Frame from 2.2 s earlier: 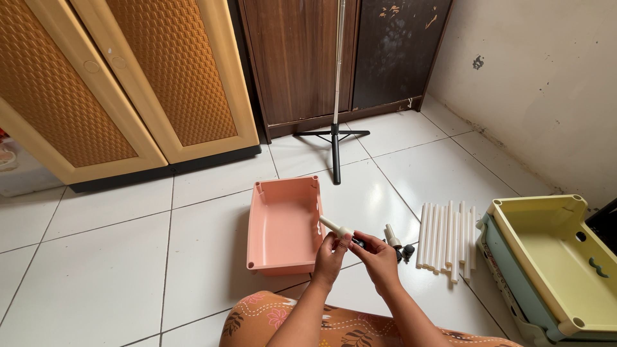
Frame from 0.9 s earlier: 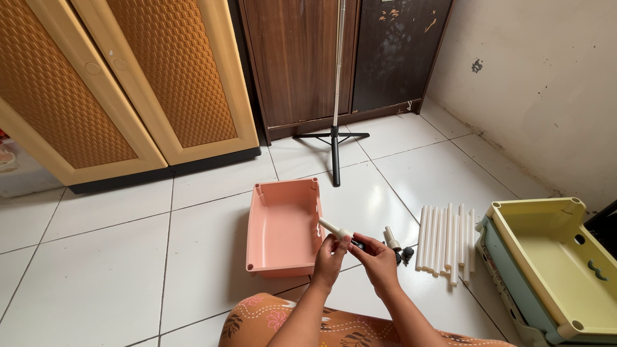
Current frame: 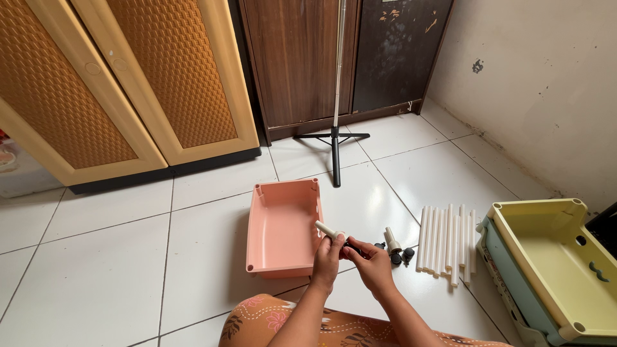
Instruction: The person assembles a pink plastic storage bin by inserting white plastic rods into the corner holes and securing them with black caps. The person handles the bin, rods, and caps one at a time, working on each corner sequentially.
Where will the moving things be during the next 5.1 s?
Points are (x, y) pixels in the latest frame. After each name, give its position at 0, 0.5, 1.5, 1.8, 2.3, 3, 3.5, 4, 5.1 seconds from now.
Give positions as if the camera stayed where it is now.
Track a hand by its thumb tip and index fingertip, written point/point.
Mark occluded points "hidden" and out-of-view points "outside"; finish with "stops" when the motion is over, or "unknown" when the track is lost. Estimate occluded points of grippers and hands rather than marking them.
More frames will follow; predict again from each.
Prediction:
left hand: (339, 234)/(347, 237) (340, 235)/(346, 242) (338, 234)/(339, 224) (341, 233)/(341, 230) (337, 231)/(338, 228) stops
right hand: (347, 250)/(349, 239) (348, 249)/(345, 243) (349, 248)/(348, 243) (348, 249)/(350, 246) (350, 244)/(345, 245) (354, 245)/(355, 241) stops

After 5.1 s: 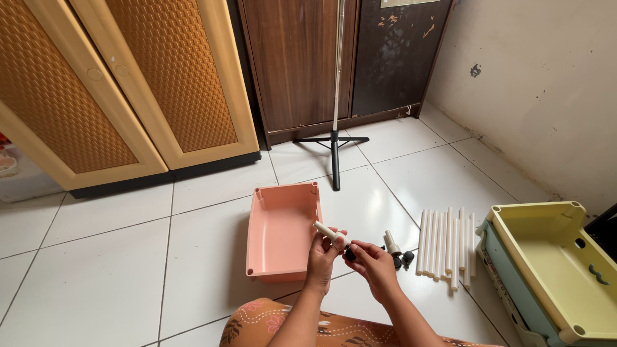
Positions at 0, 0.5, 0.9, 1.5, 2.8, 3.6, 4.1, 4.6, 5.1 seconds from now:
short white plastic connector: (329, 233) (331, 234) (331, 235) (332, 236) (343, 231) (354, 216) (365, 214) (373, 209) (367, 219)
black caster wheel: (350, 254) (354, 252) (355, 252) (354, 251) (355, 254) hidden hidden (388, 243) (372, 250)
left hand: (340, 236)/(337, 231) (343, 236)/(339, 233) (345, 237)/(339, 235) (343, 237)/(342, 234) (335, 219)/(346, 226) (356, 212)/(367, 224) (369, 213)/(377, 224) (378, 206)/(384, 220) (369, 209)/(373, 219)
right hand: (356, 245)/(351, 243) (350, 251)/(353, 247) (350, 250)/(351, 241) (350, 249)/(351, 241) (350, 245)/(353, 250) (372, 234)/(369, 247) (383, 232)/(381, 246) (392, 233)/(389, 245) (375, 236)/(371, 242)

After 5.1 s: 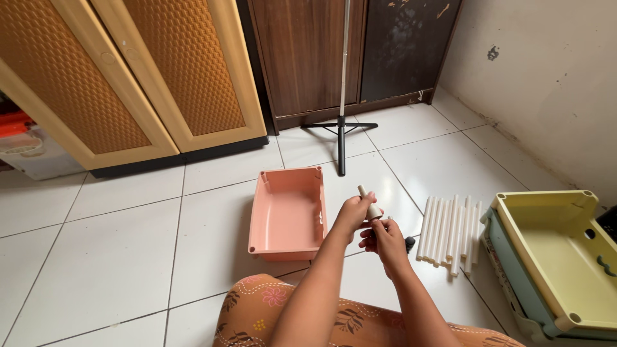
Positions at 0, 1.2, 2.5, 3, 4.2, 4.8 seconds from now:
short white plastic connector: (369, 203) (343, 214) stops
black caster wheel: (373, 234) (355, 241) stops
left hand: (372, 193)/(376, 204) (347, 215)/(355, 214) (350, 215)/(352, 219) stops
right hand: (376, 220)/(372, 226) (356, 227)/(353, 237) (355, 229)/(350, 241) stops

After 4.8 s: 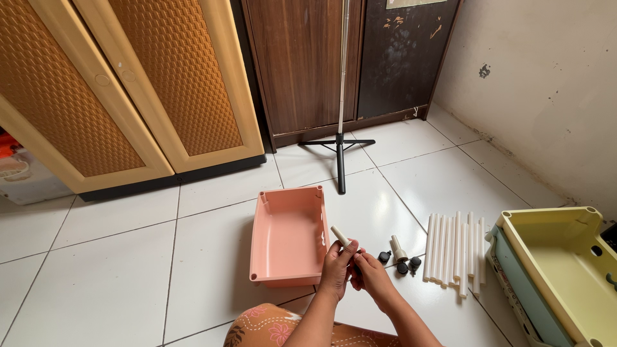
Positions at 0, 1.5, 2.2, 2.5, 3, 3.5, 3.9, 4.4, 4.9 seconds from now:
short white plastic connector: (343, 239) (342, 239) (342, 239) (342, 240) (341, 239) (342, 239) (341, 242) (314, 215) (358, 209)
black caster wheel: (356, 269) (355, 269) (355, 269) (355, 269) (354, 270) (355, 269) (353, 268) (364, 253) (435, 231)
left hand: (354, 240)/(356, 244) (353, 240)/(354, 243) (353, 240)/(354, 244) (353, 240)/(354, 243) (353, 239)/(355, 244) (352, 239)/(354, 243) (345, 233)/(352, 245) (331, 218)/(336, 232) (363, 207)/(358, 215)
right hand: (357, 252)/(352, 266) (357, 252)/(352, 267) (357, 253)/(352, 267) (357, 252)/(352, 267) (356, 252)/(352, 267) (357, 252)/(351, 266) (353, 255)/(348, 267) (360, 254)/(364, 265) (429, 234)/(426, 239)

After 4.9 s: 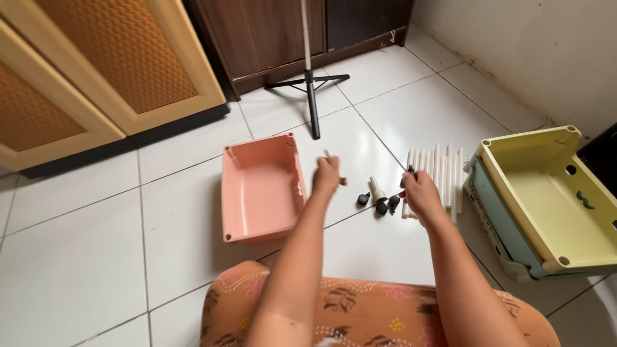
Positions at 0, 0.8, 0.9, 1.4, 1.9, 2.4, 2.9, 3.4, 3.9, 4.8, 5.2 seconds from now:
pink plastic bin: (262, 188) (262, 188) (262, 188) (262, 188) (262, 188) (262, 188) (262, 188) (244, 180) (272, 204) (261, 217) (257, 221)
short white plastic connector: (330, 159) (381, 179) hidden hidden hidden hidden (376, 188) stops
black caster wheel: (412, 173) (394, 192) (397, 190) stops
short white plastic connector: (377, 190) (377, 190) (377, 190) (377, 190) (390, 178) (387, 181) stops
black caster wheel: (381, 207) (381, 207) (381, 207) (385, 197) (397, 179) (381, 195) (380, 207) stops
short white plastic connector: hidden (305, 146) (305, 146) (305, 146) (305, 146) (305, 146) (291, 138) (276, 129) (311, 151) (314, 156) (310, 160)
left hand: (337, 155)/(333, 164) (385, 184)/(371, 184) (379, 185)/(365, 181) (376, 176)/(366, 175) (386, 168)/(392, 172) (366, 169)/(355, 170) (328, 165)/(321, 162) (277, 178)/(267, 176) (262, 191)/(264, 185) (307, 148)/(293, 134) (305, 150)/(293, 140)
right hand: (406, 176)/(404, 181) (390, 199)/(397, 191) (393, 196)/(398, 189) (375, 202)/(382, 202) (391, 183)/(388, 193) (373, 201)/(384, 203) (371, 213)/(387, 207) (355, 188)/(366, 176) (315, 168)/(327, 149) (319, 162)/(331, 156) (320, 164)/(332, 165)

